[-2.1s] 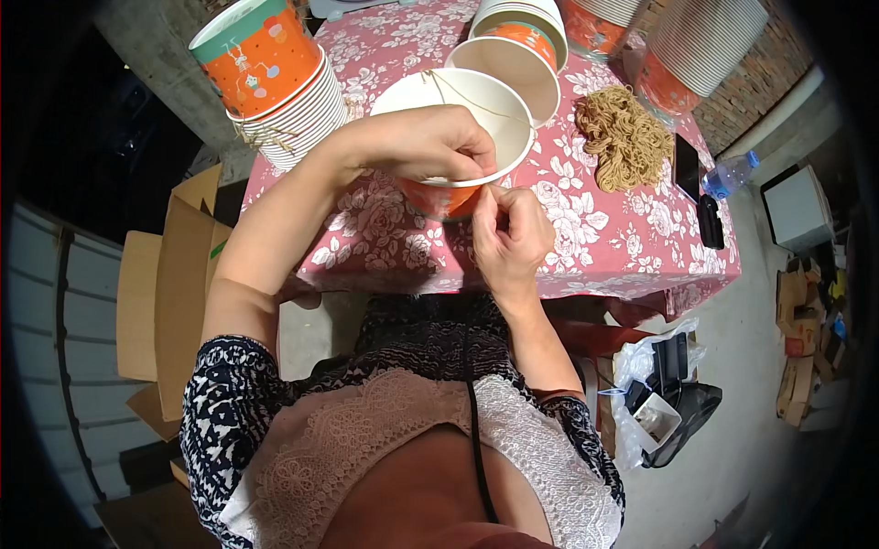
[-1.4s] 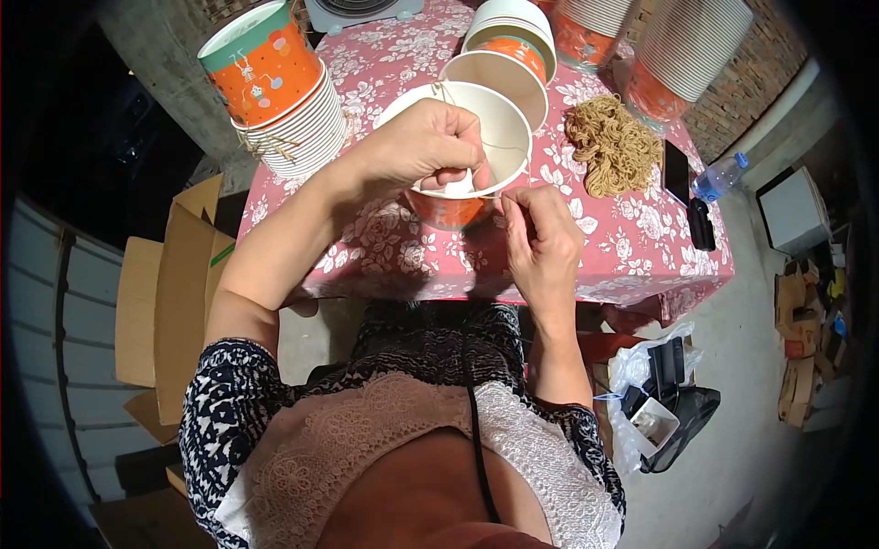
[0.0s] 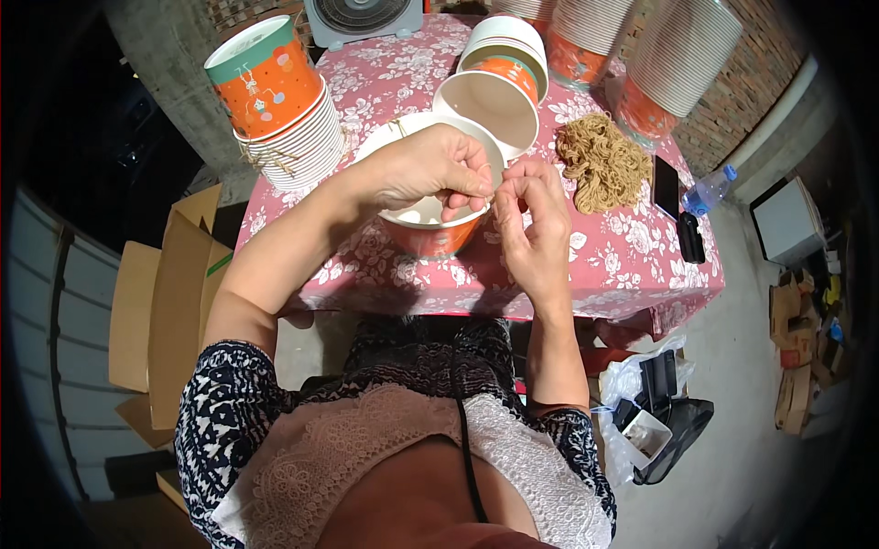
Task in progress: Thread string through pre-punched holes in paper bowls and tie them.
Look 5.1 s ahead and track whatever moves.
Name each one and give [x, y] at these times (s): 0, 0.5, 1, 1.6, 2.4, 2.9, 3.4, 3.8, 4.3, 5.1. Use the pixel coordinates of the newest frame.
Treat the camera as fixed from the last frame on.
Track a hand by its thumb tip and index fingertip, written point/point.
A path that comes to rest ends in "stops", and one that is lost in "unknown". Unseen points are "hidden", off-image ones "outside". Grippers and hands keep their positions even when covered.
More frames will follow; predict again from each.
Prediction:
orange paper bowl: [430, 185] [432, 184] [430, 177] [434, 179] [436, 182] [438, 182] [441, 182] stops
piece of tan string: [492, 192] [491, 193] [481, 191] [491, 205] [475, 201] [479, 205] [477, 194] [476, 170] stops
left hand: [489, 191]/[482, 190] [482, 198]/[481, 191] [474, 187]/[466, 180] [482, 197]/[471, 196] [474, 178]/[459, 186] [481, 183]/[477, 191] [464, 195]/[457, 199] [469, 228]/[461, 220] [471, 233]/[464, 228] [477, 228]/[468, 219]
right hand: [502, 194]/[507, 196] [504, 188]/[504, 185] [490, 197]/[482, 183] [507, 208]/[512, 206] [489, 231]/[491, 232] [495, 210]/[499, 206] [488, 218]/[492, 217] [488, 215]/[498, 209] [489, 212]/[494, 211] [491, 220]/[490, 223]

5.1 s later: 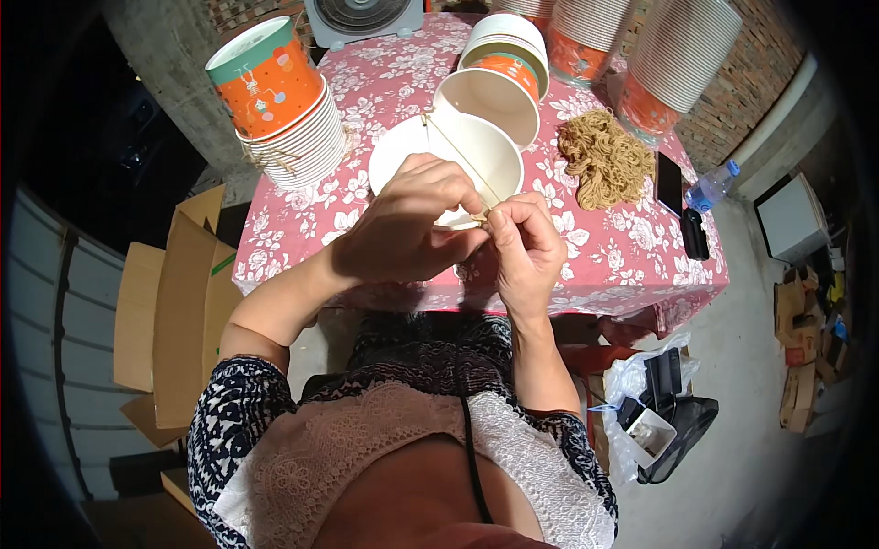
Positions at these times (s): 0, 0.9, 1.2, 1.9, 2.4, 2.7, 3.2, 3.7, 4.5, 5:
orange paper bowl: [445, 176] [443, 179] [443, 178] [448, 179] [446, 166] [391, 167] [128, 161] [233, 51] [261, 78] [284, 63]
piece of tan string: [470, 166] [465, 191] [448, 216] [489, 143] [492, 207] [451, 127] hidden hidden hidden hidden
left hand: [477, 224]/[469, 214] [451, 241]/[453, 239] [439, 249]/[449, 248] [436, 246]/[448, 246] [388, 169]/[372, 179] [326, 178]/[316, 189] [151, 114]/[140, 113] [305, 41]/[300, 37] [259, 27]/[247, 6] [237, 104]/[275, 90]
right hand: [492, 215]/[491, 218] [495, 198]/[500, 195] [469, 199]/[482, 211] [557, 155]/[533, 174] [543, 195]/[537, 168] [537, 212]/[524, 183] [516, 220]/[503, 224] [521, 228]/[507, 232] [521, 239]/[509, 244] [512, 237]/[498, 241]

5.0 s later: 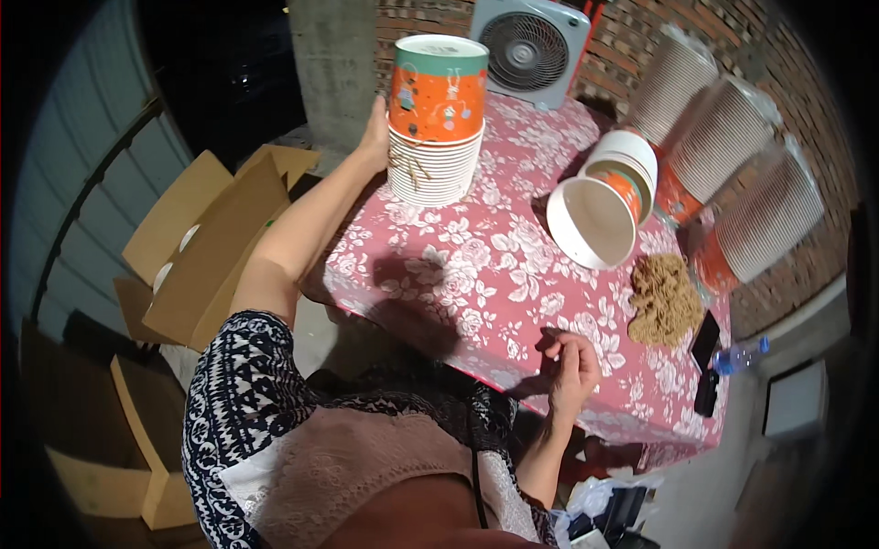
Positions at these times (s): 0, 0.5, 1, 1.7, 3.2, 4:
orange paper bowl: [595, 220] [595, 220] [594, 214] [563, 233] stops
left hand: [384, 96]/[422, 103] [421, 96]/[413, 79] [550, 216]/[564, 207] [510, 232]/[526, 226] [537, 347]/[547, 345] [619, 318]/[611, 320]
right hand: [572, 340]/[559, 339] [562, 342]/[552, 339] [556, 341]/[546, 338] [632, 354]/[623, 353] [618, 340]/[618, 340] [664, 335]/[690, 330]

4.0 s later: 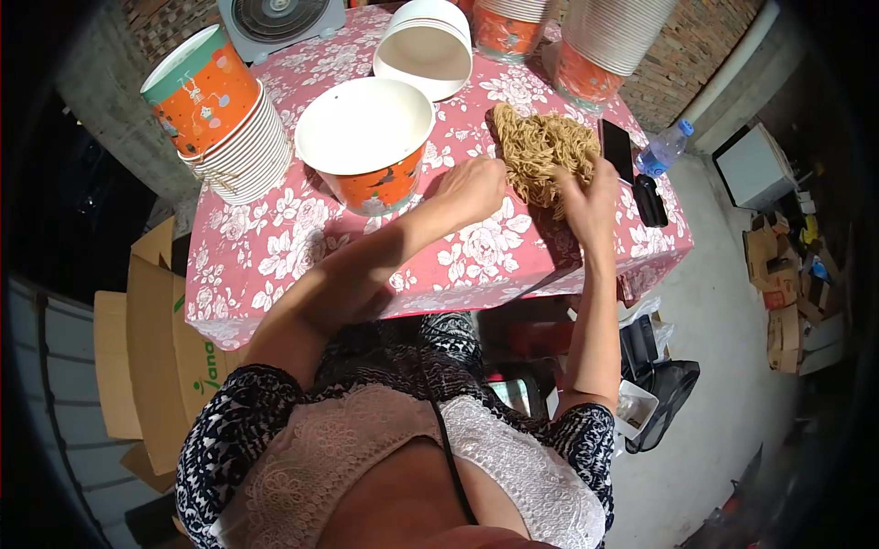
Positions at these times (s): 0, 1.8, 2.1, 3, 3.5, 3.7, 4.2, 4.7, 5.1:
pile of tan strings: [545, 151] [524, 123] [515, 121] [519, 119] [529, 121] stops
left hand: [497, 181]/[493, 187] [492, 178]/[503, 172] [489, 184]/[489, 178] [500, 166]/[497, 175] [525, 172]/[520, 184] [521, 145]/[515, 158] [532, 143]/[529, 153] [510, 148]/[510, 154] [540, 192]/[553, 187]
right hand: [559, 170]/[588, 151] [561, 140]/[559, 123] [560, 140]/[558, 124] [579, 138]/[578, 134] [541, 153]/[543, 161] [562, 157]/[557, 158] [582, 168]/[570, 165] [622, 198]/[606, 198] [610, 214]/[609, 200]

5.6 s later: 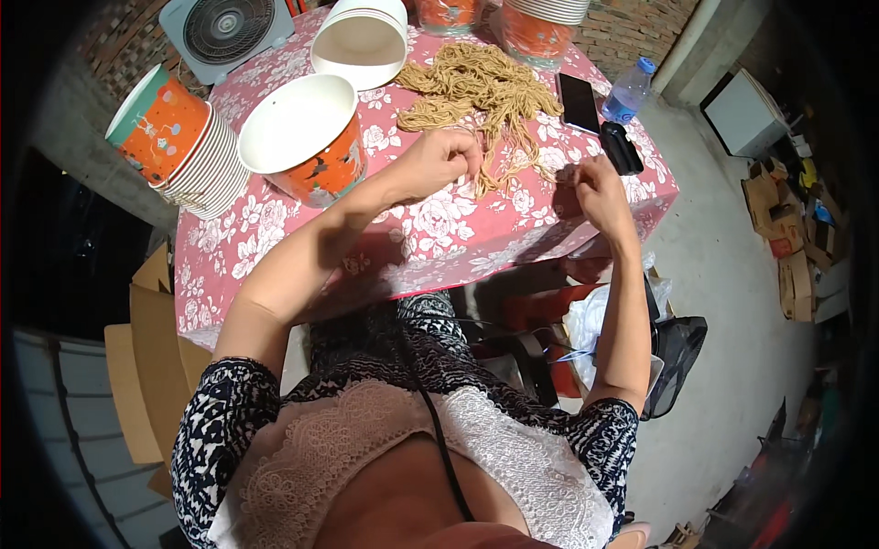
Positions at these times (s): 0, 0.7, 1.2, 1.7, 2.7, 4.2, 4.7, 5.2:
orange paper bowl: [304, 137] [304, 137] [304, 137] [304, 137] [305, 136] [321, 166] stops
piece of tan string: hidden [465, 134] [445, 168] [422, 208] [404, 181] [354, 200] [355, 194] [348, 213]
left hand: [463, 169]/[471, 175] [453, 156]/[443, 161] [432, 206]/[425, 206] [353, 283]/[352, 288] [303, 181]/[301, 167] [332, 197]/[351, 182] [333, 193]/[330, 199] [346, 183]/[342, 194]
right hand: [582, 185]/[579, 184] [531, 190]/[519, 187] [488, 210]/[473, 186] [380, 289]/[371, 283] [372, 203]/[375, 210] [358, 202]/[361, 211] [365, 209]/[370, 212] [364, 219]/[367, 219]

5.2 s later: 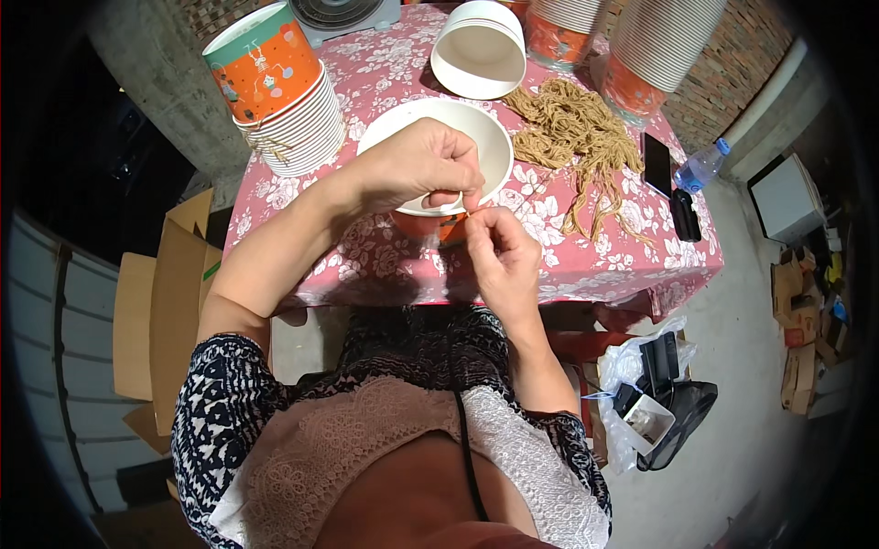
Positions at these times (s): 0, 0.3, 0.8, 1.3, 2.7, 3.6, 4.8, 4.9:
piece of tan string: [466, 214] [492, 209] [500, 180] [500, 185] [486, 188] [481, 208] [495, 212] [496, 211]
left hand: [478, 186]/[470, 195] [487, 204]/[487, 208] [486, 198]/[485, 199] [488, 209]/[487, 205] [476, 198]/[475, 190] [465, 180]/[456, 184] [486, 204]/[476, 198] [485, 205]/[476, 200]
right hand: [474, 224]/[476, 224] [518, 223]/[515, 210] [515, 206]/[511, 187] [499, 202]/[505, 191] [500, 203]/[496, 185] [490, 230]/[493, 229] [504, 196]/[489, 204] [506, 197]/[489, 205]

